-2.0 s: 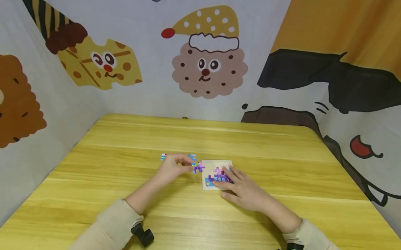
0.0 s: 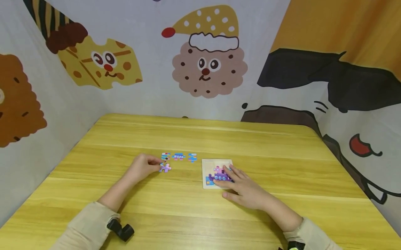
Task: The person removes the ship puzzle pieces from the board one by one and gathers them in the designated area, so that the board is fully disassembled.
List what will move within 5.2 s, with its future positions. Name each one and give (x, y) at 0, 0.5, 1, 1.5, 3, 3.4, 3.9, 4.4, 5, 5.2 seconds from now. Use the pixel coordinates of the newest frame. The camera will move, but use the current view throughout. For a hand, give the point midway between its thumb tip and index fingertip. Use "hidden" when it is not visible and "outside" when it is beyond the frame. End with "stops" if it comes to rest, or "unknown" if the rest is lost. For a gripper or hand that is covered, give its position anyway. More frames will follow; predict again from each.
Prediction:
left hand: (162, 167) (162, 166) (166, 162) (181, 164) (220, 169) (220, 171) (220, 171) (220, 171) (220, 169) (219, 166)

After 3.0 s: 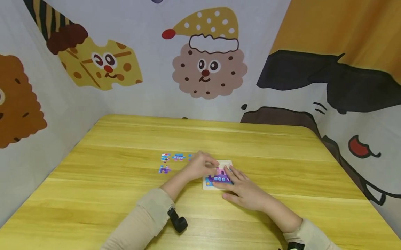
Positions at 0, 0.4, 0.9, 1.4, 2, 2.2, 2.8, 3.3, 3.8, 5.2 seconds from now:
pink ship cabin puzzle piece: (219, 173) (219, 173) (219, 173) (219, 172) (218, 171) (218, 170) (213, 167) (199, 168) (185, 169) (177, 172)
left hand: (219, 170) (220, 172) (220, 172) (220, 171) (219, 169) (219, 167) (213, 162) (200, 164) (187, 164) (180, 168)

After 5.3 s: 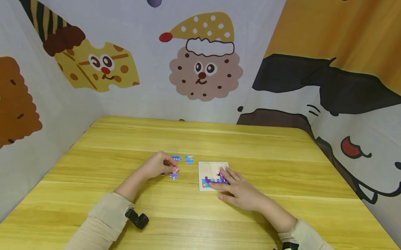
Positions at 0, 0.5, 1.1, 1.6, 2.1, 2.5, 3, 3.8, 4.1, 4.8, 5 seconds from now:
left hand: (177, 170) (178, 170) (178, 170) (177, 169) (178, 168) (183, 166) (197, 169) (221, 172) (223, 174) stops

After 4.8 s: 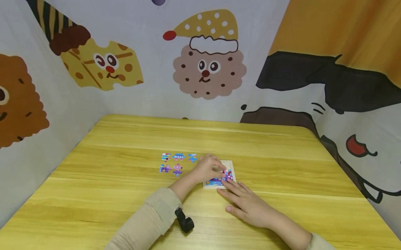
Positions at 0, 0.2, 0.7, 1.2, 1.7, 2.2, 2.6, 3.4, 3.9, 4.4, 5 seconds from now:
pink and purple edge puzzle piece: (228, 174) (228, 174) (228, 173) (227, 171) (223, 167) (211, 166) (203, 166) (193, 169) stops
left hand: (227, 174) (228, 174) (228, 174) (226, 171) (221, 165) (210, 164) (201, 164) (193, 168) (192, 169) (192, 171) (197, 169)

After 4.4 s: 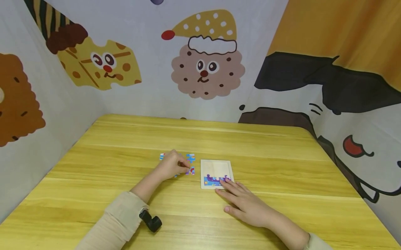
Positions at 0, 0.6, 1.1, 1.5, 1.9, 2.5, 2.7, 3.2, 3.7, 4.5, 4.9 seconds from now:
blue and purple corner puzzle piece: (208, 181) (208, 181) (208, 181) (208, 181) (208, 180) (208, 181) (208, 181) (208, 179) (209, 179) (205, 176) (194, 178)
left hand: (190, 171) (195, 169) (205, 175) (209, 179) (210, 180) (210, 181) (210, 181) (211, 181) (210, 178) (204, 173) (195, 175)

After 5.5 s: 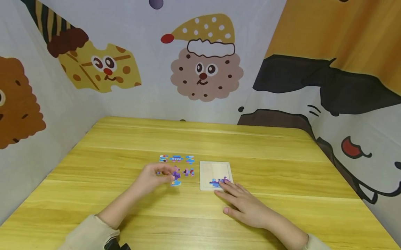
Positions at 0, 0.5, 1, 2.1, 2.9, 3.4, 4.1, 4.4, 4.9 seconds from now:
blue and purple corner puzzle piece: (176, 179) (165, 179) (160, 184) stops
left hand: (176, 176) (165, 177) (161, 181) (162, 182) (163, 181) (172, 181) (191, 177) (198, 178) (211, 180)

